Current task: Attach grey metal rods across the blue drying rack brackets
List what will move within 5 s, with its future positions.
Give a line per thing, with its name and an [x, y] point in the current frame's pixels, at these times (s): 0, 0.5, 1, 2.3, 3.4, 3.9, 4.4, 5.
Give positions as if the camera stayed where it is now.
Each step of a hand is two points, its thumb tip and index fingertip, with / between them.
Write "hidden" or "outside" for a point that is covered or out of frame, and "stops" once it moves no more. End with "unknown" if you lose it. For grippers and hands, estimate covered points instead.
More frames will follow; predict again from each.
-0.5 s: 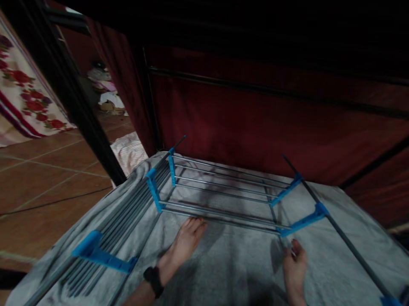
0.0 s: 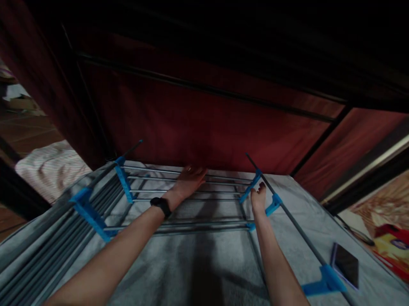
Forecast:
grey metal drying rack with blue brackets: [189, 209] [188, 203] [187, 203] [187, 208] [187, 216] [180, 215] stops
right hand: [253, 189]/[259, 183] [253, 181]/[251, 176] [253, 181]/[250, 179] [252, 180]/[250, 180] [224, 179]/[221, 177] [227, 180]/[224, 180] stops

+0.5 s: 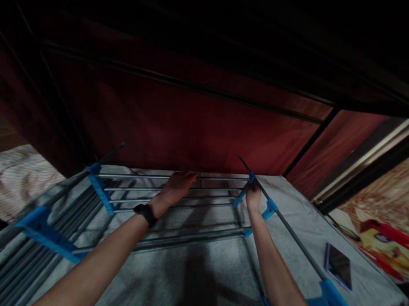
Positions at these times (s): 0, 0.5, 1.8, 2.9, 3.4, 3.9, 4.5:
grey metal drying rack with blue brackets: [176, 216] [175, 215] [174, 221] [174, 230] [165, 231] stops
right hand: [247, 185]/[245, 180] [247, 186]/[244, 183] [245, 185]/[243, 184] [217, 185]/[214, 183] [219, 186]/[217, 186] stops

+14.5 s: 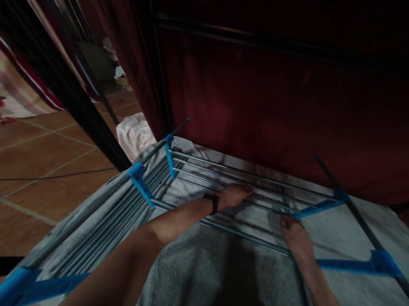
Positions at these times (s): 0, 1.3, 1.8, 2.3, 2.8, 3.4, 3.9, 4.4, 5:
grey metal drying rack with blue brackets: [220, 208] [227, 204] [228, 204] [228, 204] [228, 204] [227, 205] stops
right hand: [283, 219]/[278, 217] [261, 202]/[253, 197] [263, 205]/[254, 197] [263, 205]/[254, 197] [262, 203]/[253, 197] [262, 203]/[253, 195] [235, 198]/[228, 195] [232, 198]/[227, 198] [232, 199]/[226, 198]

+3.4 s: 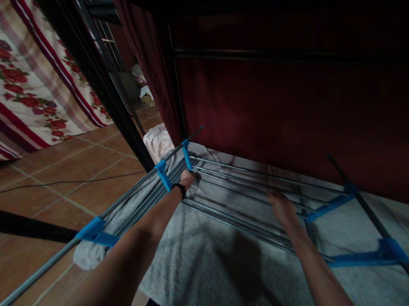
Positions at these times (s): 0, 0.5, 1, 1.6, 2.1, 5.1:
right hand: [272, 200]/[264, 194] [245, 196]/[239, 193] [243, 195]/[238, 196] [242, 197]/[237, 196] [245, 198]/[238, 197] [294, 221]/[290, 215]

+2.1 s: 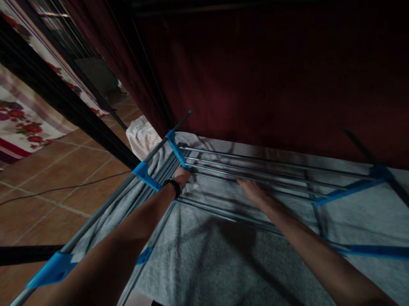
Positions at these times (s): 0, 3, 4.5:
right hand: [243, 187]/[235, 185] [296, 208]/[291, 200] [257, 162]/[253, 159]

